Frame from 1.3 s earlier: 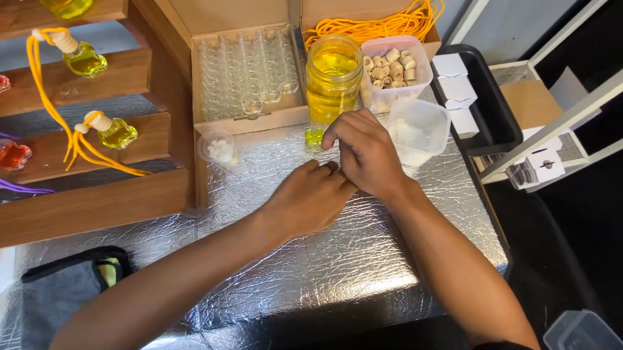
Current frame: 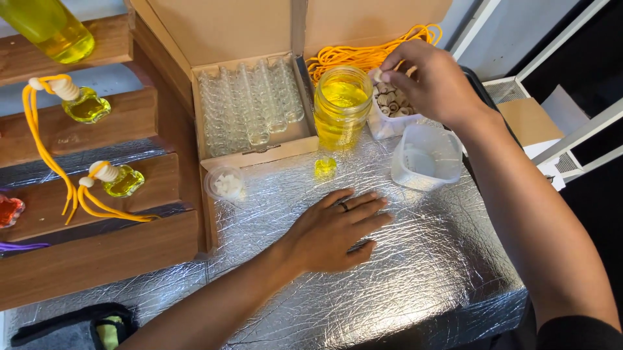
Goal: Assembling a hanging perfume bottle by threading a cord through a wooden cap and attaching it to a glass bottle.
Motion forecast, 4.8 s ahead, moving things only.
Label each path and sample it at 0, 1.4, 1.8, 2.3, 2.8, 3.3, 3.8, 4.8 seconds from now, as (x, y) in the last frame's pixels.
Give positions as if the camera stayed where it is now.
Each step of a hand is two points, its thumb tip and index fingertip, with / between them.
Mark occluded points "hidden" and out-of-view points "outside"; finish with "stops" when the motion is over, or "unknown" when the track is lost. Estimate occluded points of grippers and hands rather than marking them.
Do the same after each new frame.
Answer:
ribbed wooden cap: (376, 75) (331, 185) (327, 199) (326, 193) stops
left hand: (373, 242)/(391, 216) (309, 183)/(321, 173) (316, 195)/(320, 183) (315, 189)/(324, 191) (325, 192)/(323, 202) (322, 190)/(324, 188) (330, 200)/(327, 191) (328, 198)/(320, 182)
right hand: (385, 75)/(386, 73) (341, 190)/(324, 176) (335, 206)/(325, 188) (326, 211)/(321, 186) (331, 208)/(327, 184) (333, 206)/(330, 183) (337, 206)/(334, 187) (334, 208)/(328, 187)

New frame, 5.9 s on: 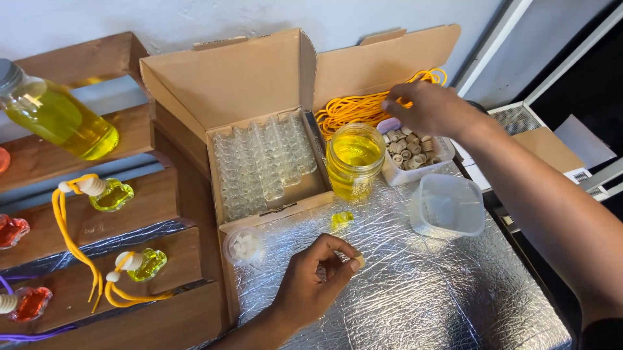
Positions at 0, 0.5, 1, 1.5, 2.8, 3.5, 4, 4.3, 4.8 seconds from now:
ribbed wooden cap: (359, 261) (361, 268) (358, 264) (356, 258) (356, 260) (358, 253) (357, 255) (356, 255) (355, 247)
single orange cord: hidden (395, 76) (387, 240) (390, 324) (362, 336) (363, 344) (364, 342) (364, 342) (372, 331)
left hand: (358, 266)/(354, 261) (361, 272)/(356, 267) (360, 268)/(354, 261) (355, 262)/(347, 262) (353, 262)/(351, 259) (351, 262)/(354, 256) (360, 265)/(356, 249) (361, 267)/(355, 248) (354, 258)/(348, 245)
right hand: (383, 103)/(391, 108) (414, 92)/(407, 87) (389, 300)/(399, 306) outside (371, 265)/(378, 263) (367, 261)/(370, 254) (367, 259)/(360, 251) (365, 261)/(358, 251) (370, 253)/(364, 244)

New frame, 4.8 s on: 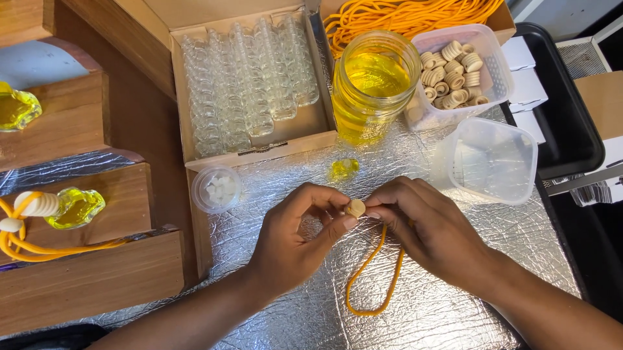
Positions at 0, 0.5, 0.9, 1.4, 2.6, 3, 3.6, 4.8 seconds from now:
ribbed wooden cap: (355, 208) (354, 210) (359, 215) (361, 215) (364, 212) (365, 211) (371, 206) (372, 213)
single orange cord: (364, 312) (364, 321) (369, 322) (390, 317) (405, 304) (406, 302) (417, 287) (419, 282)
left hand: (352, 223)/(347, 204) (344, 215)/(346, 210) (345, 218)/(347, 215) (338, 216)/(337, 214) (348, 220)/(351, 209) (348, 220)/(353, 208) (343, 226)/(357, 206) (351, 227)/(359, 212)
right hand: (374, 218)/(367, 205) (365, 229)/(368, 203) (363, 233)/(361, 207) (367, 230)/(362, 206) (369, 228)/(364, 205) (369, 224)/(366, 204) (376, 216)/(373, 199) (371, 224)/(367, 204)

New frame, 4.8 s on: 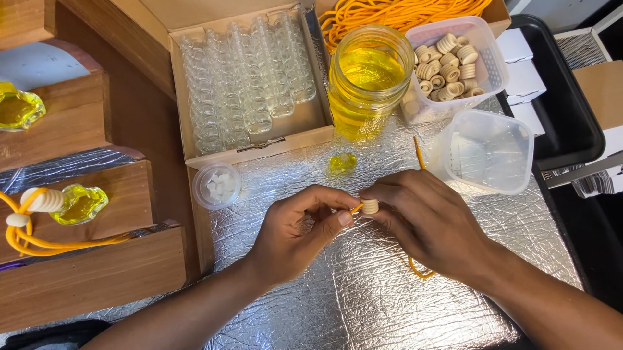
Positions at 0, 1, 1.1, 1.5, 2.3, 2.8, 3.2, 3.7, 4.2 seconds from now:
ribbed wooden cap: (370, 206) (377, 197) (377, 199) (370, 204) (378, 194) (375, 202) (386, 195) (381, 204) (385, 200)
single orange cord: (417, 272) (407, 261) (408, 261) (406, 259) (406, 242) (397, 204) (404, 195) (399, 204) (400, 200)
left hand: (349, 220)/(357, 206) (347, 219)/(364, 196) (346, 218)/(364, 195) (348, 219)/(358, 200) (355, 229)/(365, 190) (353, 225)/(360, 199) (363, 249)/(370, 191) (356, 235)/(364, 201) (363, 249)/(370, 196)
right hand: (369, 217)/(365, 197) (375, 208)/(372, 184) (376, 211)/(372, 187) (370, 218)/(365, 190) (377, 209)/(379, 180) (375, 217)/(372, 190) (384, 208)/(385, 181) (378, 221)/(378, 191) (382, 213)/(383, 187)

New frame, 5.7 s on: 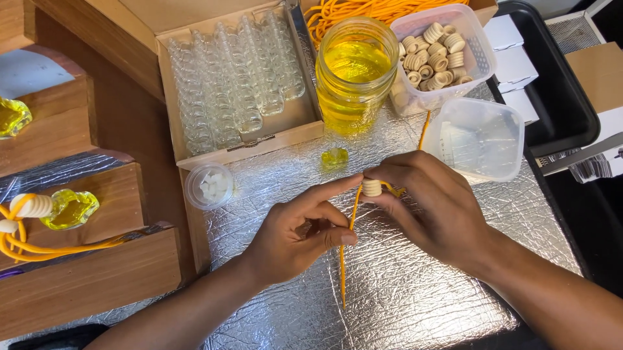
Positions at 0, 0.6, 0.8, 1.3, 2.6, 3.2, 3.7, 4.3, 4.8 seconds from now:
ribbed wooden cap: (372, 187) (367, 199) (349, 226) (343, 211) (362, 188) (368, 180) (372, 180) stops
single orange cord: (359, 192) (352, 199) (338, 228) (335, 222) (353, 202) (360, 196) (364, 196) stops
left hand: (352, 238)/(356, 179) (339, 224)/(348, 164) (333, 213)/(348, 168) (337, 216)/(343, 167) (366, 255)/(383, 269) (367, 293)/(387, 306) (376, 326)/(381, 336) (378, 337)/(381, 342) (378, 341)/(380, 345)
right hand: (369, 202)/(370, 174) (363, 214)/(361, 186) (350, 240)/(342, 211) (349, 232)/(339, 197) (364, 201)/(354, 181) (374, 186)/(364, 171) (378, 187)/(374, 178) (380, 180)/(380, 175) (382, 174)/(383, 169)

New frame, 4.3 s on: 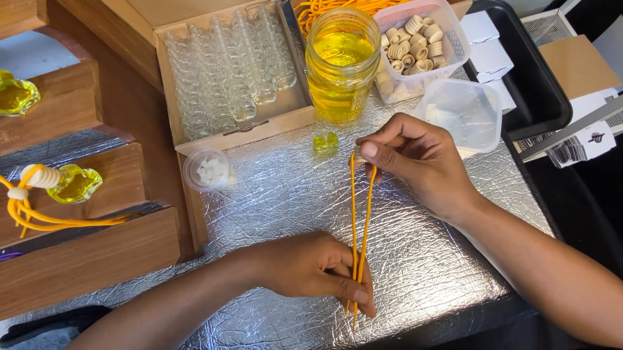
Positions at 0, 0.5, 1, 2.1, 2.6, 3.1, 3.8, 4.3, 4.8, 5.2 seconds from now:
ribbed wooden cap: (360, 156) (361, 153) (358, 153) (344, 175) (347, 171) (345, 174) (349, 200) (355, 181) (355, 169) (357, 161)
single orange cord: (352, 167) (354, 166) (350, 164) (337, 179) (338, 178) (334, 176) (340, 205) (345, 187) (346, 178) (349, 171)
left hand: (367, 299)/(371, 307) (367, 302)/(370, 310) (368, 304)/(380, 295) (332, 187)/(337, 169) (334, 189)/(339, 167) (323, 182)/(331, 167) (341, 206)/(344, 200) (348, 215)/(371, 208) (362, 254)/(371, 250) (368, 278)/(366, 268)
right hand: (366, 156)/(366, 151) (368, 150)/(369, 146) (363, 152)/(365, 148) (348, 173)/(344, 165) (352, 171)/(348, 162) (346, 177)/(340, 164) (355, 199)/(352, 190) (360, 180)/(356, 169) (359, 166)/(356, 158) (359, 159)/(357, 150)

